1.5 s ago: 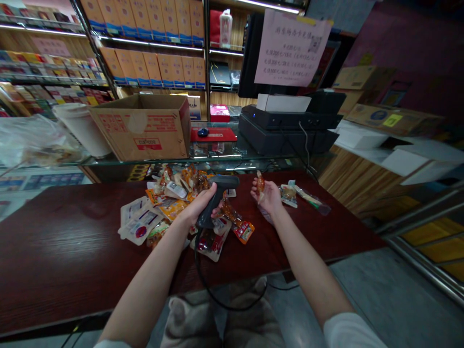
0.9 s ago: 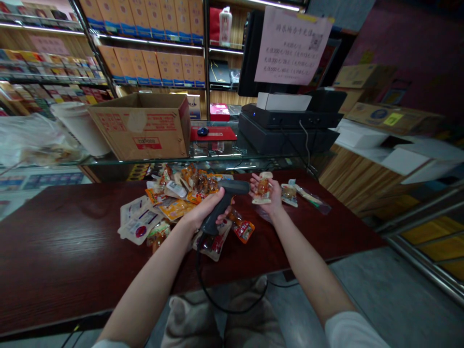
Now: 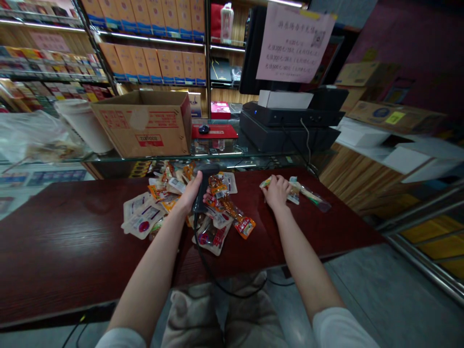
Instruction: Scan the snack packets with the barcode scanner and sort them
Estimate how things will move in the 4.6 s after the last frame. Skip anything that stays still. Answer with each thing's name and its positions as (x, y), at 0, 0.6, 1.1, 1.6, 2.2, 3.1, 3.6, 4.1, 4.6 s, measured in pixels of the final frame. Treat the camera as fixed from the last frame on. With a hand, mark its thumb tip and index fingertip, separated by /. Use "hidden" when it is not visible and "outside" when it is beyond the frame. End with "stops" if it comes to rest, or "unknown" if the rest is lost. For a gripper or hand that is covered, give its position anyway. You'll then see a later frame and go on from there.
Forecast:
black barcode scanner: (204, 183) (201, 182) (202, 184) (210, 187) (219, 186) (194, 179) (196, 181) (210, 188) (218, 189)
long orange snack packet: (239, 218) (238, 217) (254, 186) (259, 184) (250, 186) (262, 185) (265, 197) stops
white snack pouch with purple label: (228, 183) (228, 183) (228, 183) (228, 183) (228, 183) (228, 183) (221, 178) (246, 176) (250, 179)
left hand: (202, 169)/(207, 185) (200, 168)/(204, 184) (202, 168)/(209, 186) (210, 171)/(216, 190) (217, 177)/(225, 188) (192, 164)/(198, 177) (193, 167)/(200, 183) (211, 173)/(218, 187) (219, 179)/(226, 190)
right hand: (259, 183)/(268, 175) (228, 203)/(233, 200) (249, 182)/(258, 180) (259, 176)/(261, 174) (249, 183)/(255, 177) (256, 190)/(254, 188) (228, 185)/(236, 185) (251, 184)/(259, 180) (251, 186)/(258, 179)

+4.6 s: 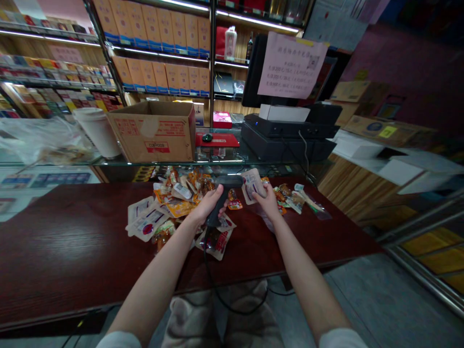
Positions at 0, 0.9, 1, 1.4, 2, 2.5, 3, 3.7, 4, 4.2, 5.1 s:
black barcode scanner: (222, 194) (200, 185) (201, 186) (201, 186) (211, 192) (213, 191) (183, 186) (187, 190) (190, 191) (196, 193) (194, 192)
white snack pouch with purple label: (252, 186) (277, 192) stops
long orange snack packet: (233, 199) (233, 199) (233, 199) (234, 189) (244, 188) (251, 188) (252, 186) (250, 196) stops
long orange snack packet: hidden hidden hidden hidden hidden hidden (217, 193) (217, 193) (226, 191) (229, 187) (255, 184)
left hand: (224, 184)/(228, 196) (198, 171)/(206, 186) (198, 172)/(206, 185) (199, 172)/(206, 184) (211, 178)/(220, 189) (213, 177)/(218, 191) (184, 171)/(193, 182) (188, 178)/(192, 188) (193, 180)/(195, 191) (196, 180)/(202, 196) (194, 181)/(202, 190)
right hand: (253, 192)/(258, 186) (253, 190)/(256, 187) (237, 192)/(244, 191) (235, 194)/(241, 189) (246, 195)/(251, 191) (253, 193)/(257, 186) (246, 188)/(247, 189) (219, 202)/(228, 199) (229, 200)/(236, 194) (231, 197)/(238, 192) (253, 192)/(260, 183)

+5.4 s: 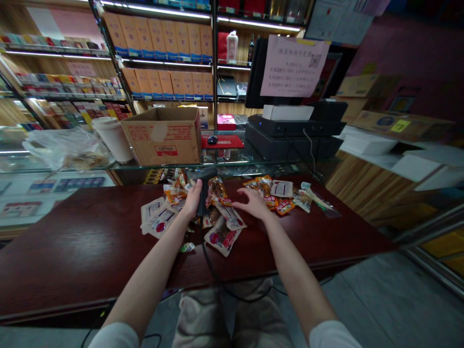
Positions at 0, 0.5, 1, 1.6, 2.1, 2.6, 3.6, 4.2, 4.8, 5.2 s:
black barcode scanner: (204, 189) (200, 184) (207, 189) (207, 190) (218, 196) (205, 191) (196, 188) (202, 189) (200, 189) (193, 186)
white snack pouch with purple label: (233, 217) (238, 200) (235, 199) (243, 184) (244, 184) (259, 178) (275, 185) (275, 185) (275, 185) hidden
long orange snack packet: hidden hidden hidden hidden hidden (232, 188) (229, 188) (236, 187) (253, 178) (267, 183)
left hand: (201, 177)/(209, 192) (199, 174)/(208, 189) (206, 180)/(213, 192) (207, 181)/(213, 196) (219, 190)/(222, 203) (205, 180)/(210, 195) (195, 175)/(206, 187) (202, 179)/(210, 191) (197, 178)/(210, 189) (191, 172)/(204, 184)
right hand: (237, 202)/(240, 192) (236, 198)/(245, 184) (232, 208)/(239, 187) (249, 188)/(252, 183) (253, 184)/(251, 180) (268, 179)/(266, 172) (236, 198)/(240, 193) (242, 198)/(242, 189) (256, 190)/(261, 176) (265, 188)/(266, 184)

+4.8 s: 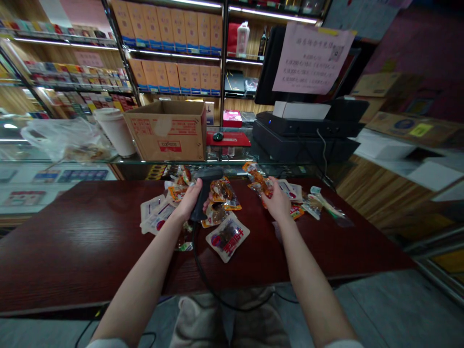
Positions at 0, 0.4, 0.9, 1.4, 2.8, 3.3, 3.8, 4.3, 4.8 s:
black barcode scanner: (203, 189) (196, 186) (192, 184) (195, 186) (206, 191) (202, 189) (201, 188) (202, 190) (213, 194)
long orange snack packet: (260, 180) (275, 186) (282, 189) (282, 189) hidden hidden hidden hidden hidden
long orange snack packet: (228, 193) (228, 193) (228, 193) (232, 195) (269, 185) (275, 184) (285, 187) (285, 187) hidden
clear packet of brown snack: hidden hidden hidden hidden (229, 194) (229, 194) (229, 194) (244, 187) (244, 187)
left hand: (201, 178)/(213, 190) (194, 172)/(207, 184) (189, 171)/(203, 182) (192, 174)/(205, 184) (205, 177)/(212, 191) (201, 175)/(210, 187) (199, 174)/(209, 186) (202, 176)/(211, 189) (214, 184)/(218, 200)
right hand: (263, 193)/(268, 179) (272, 191)/(272, 187) (239, 192)/(244, 191) (231, 197)/(236, 191) (268, 187)/(271, 178) (259, 198)/(257, 190) (238, 191)/(246, 192) (243, 195)/(248, 187) (239, 193)/(245, 183)

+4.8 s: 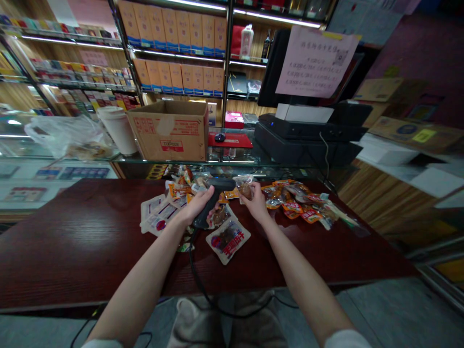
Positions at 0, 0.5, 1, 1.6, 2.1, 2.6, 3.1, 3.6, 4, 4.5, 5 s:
black barcode scanner: (214, 195) (212, 193) (196, 186) (194, 188) (207, 192) (215, 195) (208, 192) (191, 185) (189, 184) (191, 183) (207, 191)
clear packet of brown snack: (246, 189) (252, 186) (272, 190) (272, 195) hidden hidden hidden hidden hidden hidden hidden
flat yellow-orange snack packet: (231, 192) (231, 192) (231, 192) (226, 189) (257, 186) (250, 185) (253, 187) (248, 193) stops
small green-edged snack packet: hidden hidden hidden hidden hidden hidden hidden (218, 184) (219, 185) (232, 182) (256, 181)
left hand: (215, 185)/(219, 201) (213, 182)/(220, 196) (194, 172)/(206, 186) (193, 173)/(197, 182) (207, 180)/(213, 191) (212, 183)/(220, 201) (207, 178)/(215, 192) (188, 171)/(199, 182) (186, 171)/(198, 183) (189, 172)/(198, 184) (207, 179)/(211, 197)
right hand: (241, 195)/(246, 185) (247, 192)/(256, 177) (269, 193)/(276, 182) (230, 195)/(241, 191) (261, 187)/(262, 184) (254, 188)/(254, 185) (260, 192)/(260, 188) (256, 196)/(256, 191) (227, 191)/(223, 180) (235, 191)/(234, 187) (262, 183)/(259, 180)

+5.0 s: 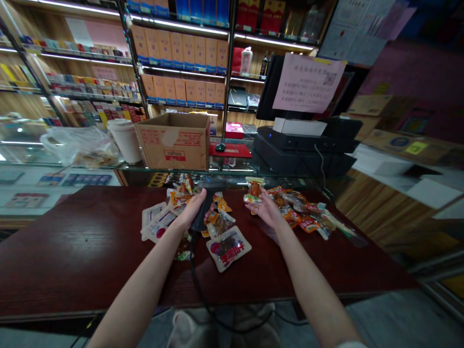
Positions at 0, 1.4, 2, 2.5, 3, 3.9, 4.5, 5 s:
black barcode scanner: (207, 199) (220, 207) (193, 193) (185, 190) (187, 190) (208, 199) (207, 199) (202, 196)
small green-edged snack packet: (254, 190) (249, 197) (267, 202) (265, 204) (265, 204) (265, 204) (265, 204) hidden
white snack pouch with purple dot: hidden hidden hidden hidden (216, 194) (239, 188) (235, 194) (249, 193)
left hand: (207, 188)/(211, 205) (223, 200)/(222, 214) (192, 180)/(197, 194) (183, 180)/(191, 192) (185, 180)/(191, 192) (210, 192)/(211, 209) (209, 189)/(211, 203) (202, 186)/(206, 203)
right hand: (260, 192)/(258, 189) (256, 200)/(248, 198) (260, 203)/(260, 197) (216, 192)/(222, 186) (219, 202)/(222, 190) (235, 196)/(245, 185) (229, 201)/(237, 190) (249, 196)/(253, 186)

